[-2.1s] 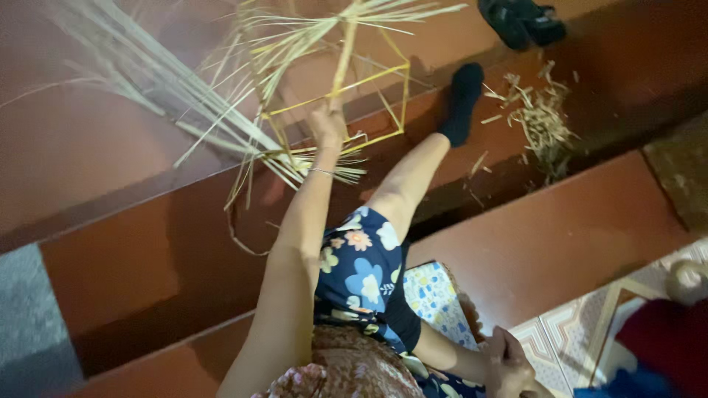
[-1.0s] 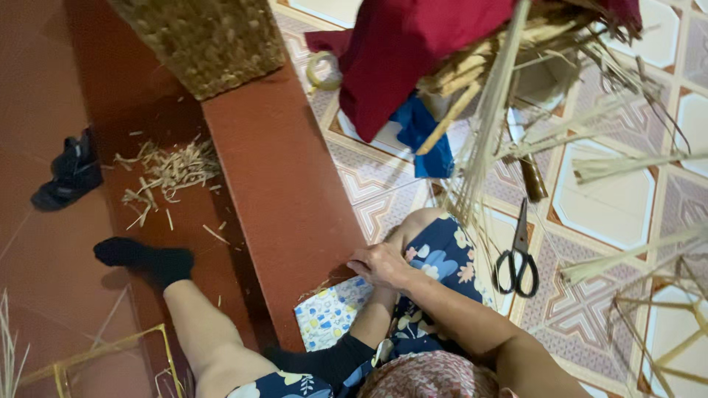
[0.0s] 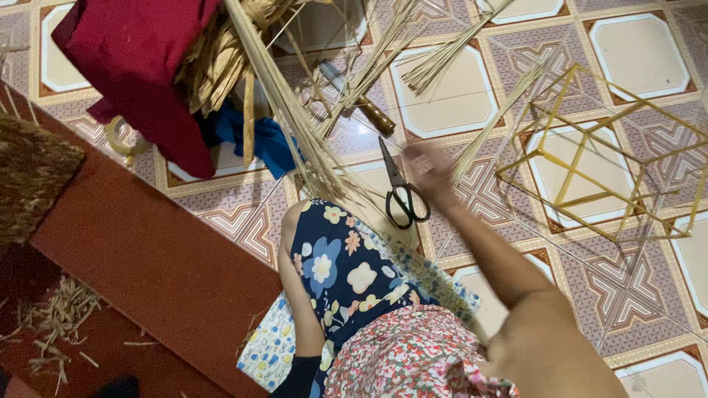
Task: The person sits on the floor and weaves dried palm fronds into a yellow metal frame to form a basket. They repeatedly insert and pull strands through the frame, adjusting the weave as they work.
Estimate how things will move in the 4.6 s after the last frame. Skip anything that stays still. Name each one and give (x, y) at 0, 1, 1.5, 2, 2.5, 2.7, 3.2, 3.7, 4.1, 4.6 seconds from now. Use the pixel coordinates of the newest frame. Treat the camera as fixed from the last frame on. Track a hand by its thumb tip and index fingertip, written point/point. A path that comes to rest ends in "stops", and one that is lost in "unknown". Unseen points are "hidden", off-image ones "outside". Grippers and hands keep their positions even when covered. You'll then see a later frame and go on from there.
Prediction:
bare yellow metal basket frame: (603, 155) (420, 146) (235, 138) (159, 272) (184, 242) (186, 232) (172, 243) stops
flat dried palm strip: hidden (85, 304) (198, 353) (194, 386) (74, 381) (100, 351) (106, 345) (144, 271) (147, 237) (125, 249)
left hand: (163, 346)/(163, 347) (154, 340)/(156, 344) (130, 351)/(134, 338) (122, 387)/(137, 367) (148, 355)/(148, 342) (156, 337)/(156, 323) (146, 365)/(122, 367) (177, 280)/(185, 274) (171, 236)/(175, 240) (134, 240)/(148, 237)

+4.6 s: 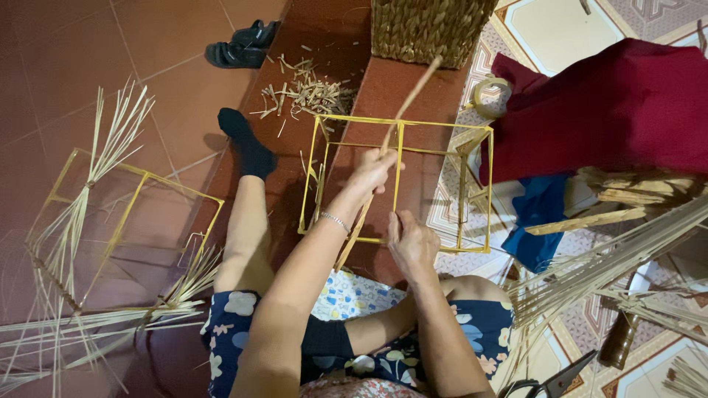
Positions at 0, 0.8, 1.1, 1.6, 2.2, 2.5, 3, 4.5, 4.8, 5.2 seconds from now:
bare yellow metal basket frame: (398, 182) (396, 183) (395, 183) (397, 182) (404, 184) (404, 184) (402, 183) (406, 178) (412, 178) (415, 162)
flat dried palm strip: (384, 149) (389, 139) (385, 131) (386, 157) (286, 169) (279, 204) (290, 201) (298, 194) stops
left hand: (396, 154)/(398, 161) (405, 139)/(403, 142) (404, 134)/(397, 139) (403, 165)/(394, 174) (312, 176)/(315, 180) (299, 208)/(302, 207) (308, 214)/(307, 215) (318, 206)/(317, 213) (324, 204)/(322, 208) (311, 198)/(306, 193)
right hand: (392, 215)/(397, 219) (391, 217)/(395, 219) (389, 216)/(397, 223) (383, 225)/(398, 232) (393, 225)/(397, 226) (394, 219)/(404, 231) (392, 223)/(399, 228) (503, 217)/(492, 214) (509, 217)/(498, 215) (523, 205)/(535, 197)

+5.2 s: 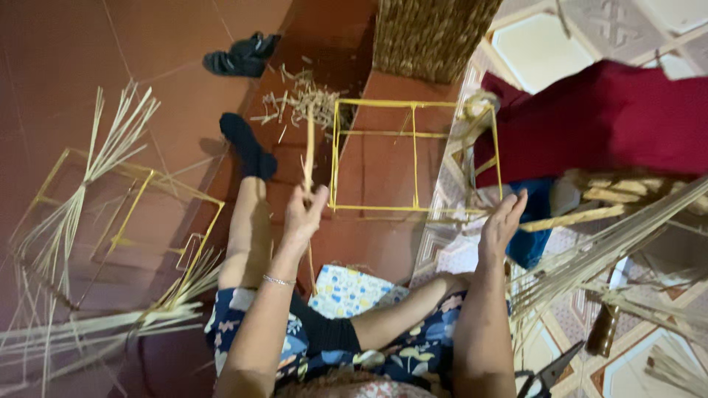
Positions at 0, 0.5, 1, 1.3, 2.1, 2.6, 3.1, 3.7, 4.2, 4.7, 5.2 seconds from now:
bare yellow metal basket frame: (415, 157) (413, 142) stops
flat dried palm strip: (309, 182) (356, 186) (359, 203) (355, 201) (370, 214) (374, 191) (362, 211) (544, 206) (407, 220) (384, 227) (377, 227)
split-off half of dried palm strip: hidden hidden hidden hidden hidden hidden hidden (288, 211) (369, 244) hidden hidden
left hand: (319, 189)/(313, 185) (353, 208)/(357, 202) (357, 215)/(356, 208) (354, 216)/(357, 213) (363, 225)/(363, 222) (366, 230)/(363, 228) (306, 204)/(307, 203) (267, 213)/(267, 208) (355, 237)/(360, 228) (360, 211)/(364, 212) (368, 222)/(371, 218)
right hand: (510, 196)/(519, 190) (405, 221)/(401, 215) (367, 238)/(372, 237) (368, 240)/(371, 239) (372, 226)/(371, 222) (378, 223)/(380, 221) (422, 211)/(420, 210) (537, 210)/(533, 214) (421, 234)/(418, 226) (396, 268)/(391, 263) (385, 236)/(384, 237)

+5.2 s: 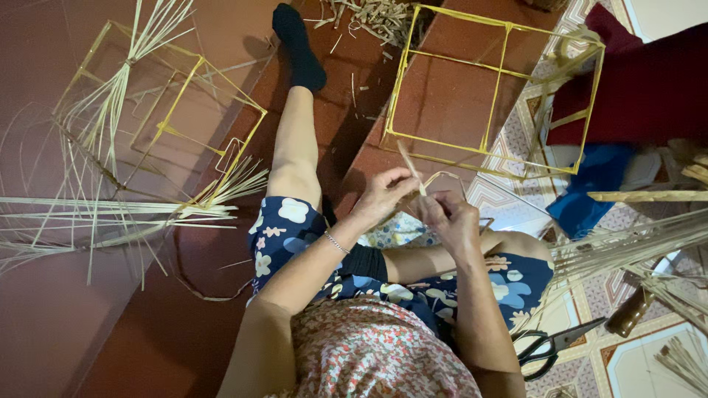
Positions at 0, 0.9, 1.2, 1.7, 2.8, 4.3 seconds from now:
bare yellow metal basket frame: (496, 91) (501, 95) (500, 96) (504, 96) (506, 106) (502, 106)
flat dried palm strip: (423, 188) (414, 162) (409, 163) (416, 147) (410, 168) (411, 162)
left hand: (414, 180)/(417, 176) (388, 130)/(388, 127) (388, 144)/(391, 135) (392, 139)/(397, 133) (400, 148)/(406, 135) (395, 153)/(404, 136)
right hand: (431, 199)/(428, 199) (421, 169)/(427, 169) (414, 178)/(419, 174) (426, 151)/(428, 151) (408, 182)/(411, 183) (406, 179)/(409, 172)

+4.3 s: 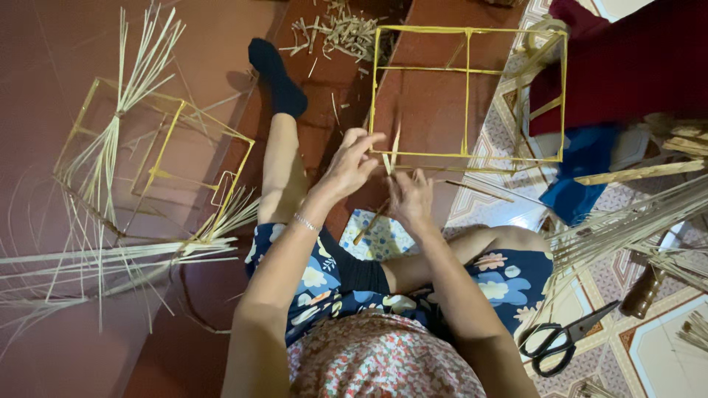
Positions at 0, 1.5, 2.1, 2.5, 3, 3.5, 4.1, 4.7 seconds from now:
bare yellow metal basket frame: (468, 96) (499, 84) (493, 85) (490, 90) (484, 89) (486, 87) (458, 75) (458, 75)
bundle of thin pale reeds: (675, 269) outside outside outside outside (700, 80) (388, 8) (392, 36)
left hand: (372, 157)/(378, 140) (368, 136)/(375, 133) (368, 134)/(375, 133) (368, 133)/(374, 131) (367, 130)/(375, 127) (387, 133)/(390, 127) (398, 94)/(391, 91) (385, 94)/(388, 93)
right hand: (389, 180)/(391, 173) (610, 228)/(598, 237) (622, 259)/(611, 253) (629, 281)/(624, 297) (657, 311)/(653, 302) (558, 213)/(546, 205) (411, 175)/(409, 172) (414, 173)/(409, 174)

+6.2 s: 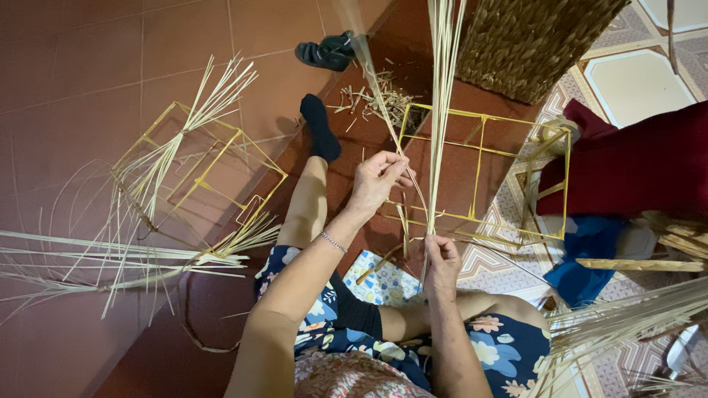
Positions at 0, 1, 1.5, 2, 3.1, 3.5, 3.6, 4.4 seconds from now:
bare yellow metal basket frame: (482, 175) (482, 175) (482, 175) (482, 175) (484, 162) stops
flat dried palm strip: (403, 221) (403, 221) (403, 221) (403, 221) (418, 192) (448, 185) (439, 163) (425, 142)
bundle of thin pale reeds: (439, 122) (482, 142) (554, 165) (556, 172) (553, 194) stops
thin pale reed strand: (382, 111) (305, 92) (340, 96) (394, 119) (404, 134) (406, 150) (408, 151) (402, 147)
left hand: (404, 162)/(407, 163) (283, 71)/(287, 71) (351, 105)/(355, 106) (397, 132)/(398, 128) (402, 191)/(405, 177) (405, 195)/(407, 189) (404, 196)/(409, 193) (402, 199)/(404, 197)
right hand: (431, 240)/(430, 240) (449, 239)/(445, 243) (502, 238)/(508, 229) (481, 241)/(492, 234) (455, 185)/(442, 194) (471, 144)/(443, 146) (477, 143)/(442, 147) (401, 222)/(400, 226)

